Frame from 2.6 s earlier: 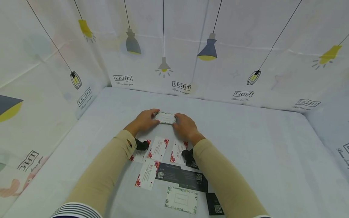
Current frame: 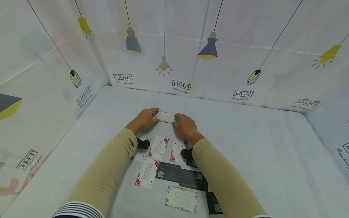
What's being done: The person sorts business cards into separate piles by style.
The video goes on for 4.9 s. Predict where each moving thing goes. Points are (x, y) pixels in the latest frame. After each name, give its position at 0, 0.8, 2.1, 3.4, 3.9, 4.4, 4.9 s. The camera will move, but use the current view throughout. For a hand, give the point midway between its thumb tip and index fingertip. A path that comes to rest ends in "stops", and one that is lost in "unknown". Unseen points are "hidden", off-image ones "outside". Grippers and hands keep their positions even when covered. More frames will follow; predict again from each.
white business card with green leaf border: (181, 199) (181, 199) (181, 199) (181, 198) (181, 198) (181, 197) (183, 191)
left hand: (164, 114) (169, 118) (183, 171) (180, 194) (180, 195) (180, 194) (180, 187)

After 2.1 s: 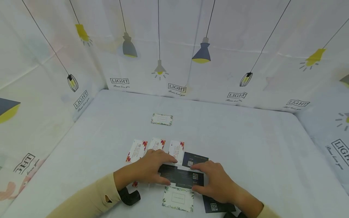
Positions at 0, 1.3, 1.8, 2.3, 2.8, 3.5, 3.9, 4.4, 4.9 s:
white business card with green leaf border: (178, 199) (178, 198) (178, 198) (178, 197) (180, 191) (182, 172) (180, 158) (173, 136) (168, 123)
left hand: (179, 171) (177, 193) (177, 194) (176, 193) (177, 187) (177, 168) (175, 154) (168, 133) (165, 119)
right hand: (194, 177) (191, 195) (191, 195) (190, 195) (193, 191) (197, 174) (196, 158) (188, 138) (181, 125)

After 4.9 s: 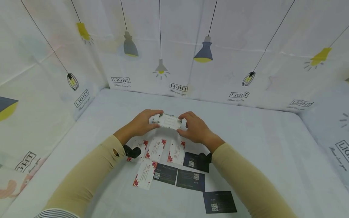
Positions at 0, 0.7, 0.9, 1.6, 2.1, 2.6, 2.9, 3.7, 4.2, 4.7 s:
white business card with green leaf border: (170, 122) (164, 119) stops
right hand: (182, 125) (178, 119) stops

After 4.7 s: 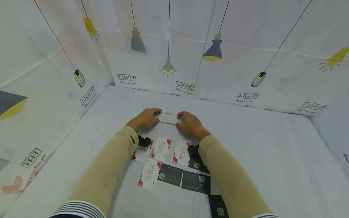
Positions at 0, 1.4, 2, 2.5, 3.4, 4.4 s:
left hand: (165, 115) (165, 115) (166, 116) (176, 127) (190, 150) (189, 143)
right hand: (181, 119) (181, 118) (184, 120) (189, 133) (196, 142) (190, 145)

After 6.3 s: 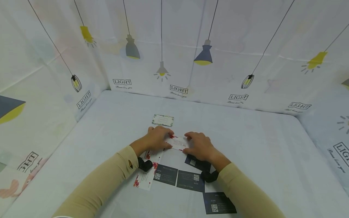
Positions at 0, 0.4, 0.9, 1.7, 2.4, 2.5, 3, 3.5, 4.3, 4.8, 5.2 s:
white business card with red flowers: (178, 144) (177, 143) (178, 144) (179, 139) (183, 133) (183, 132) (184, 128) (183, 126) (183, 124) stops
left hand: (178, 140) (178, 140) (177, 142) (178, 136) (181, 130) (181, 130) (182, 125) (181, 123) unknown
right hand: (188, 142) (187, 142) (187, 143) (188, 138) (195, 133) (196, 132) (197, 129) (195, 127) (196, 125) unknown

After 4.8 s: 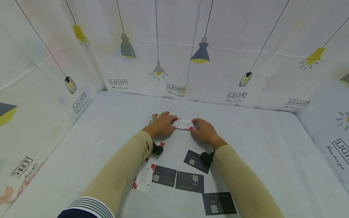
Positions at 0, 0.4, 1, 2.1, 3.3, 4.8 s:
white business card with red flowers: (159, 146) (159, 146) (159, 146) (159, 146) (160, 159) (161, 155)
left hand: (181, 122) (181, 121) (181, 121) (170, 142) stops

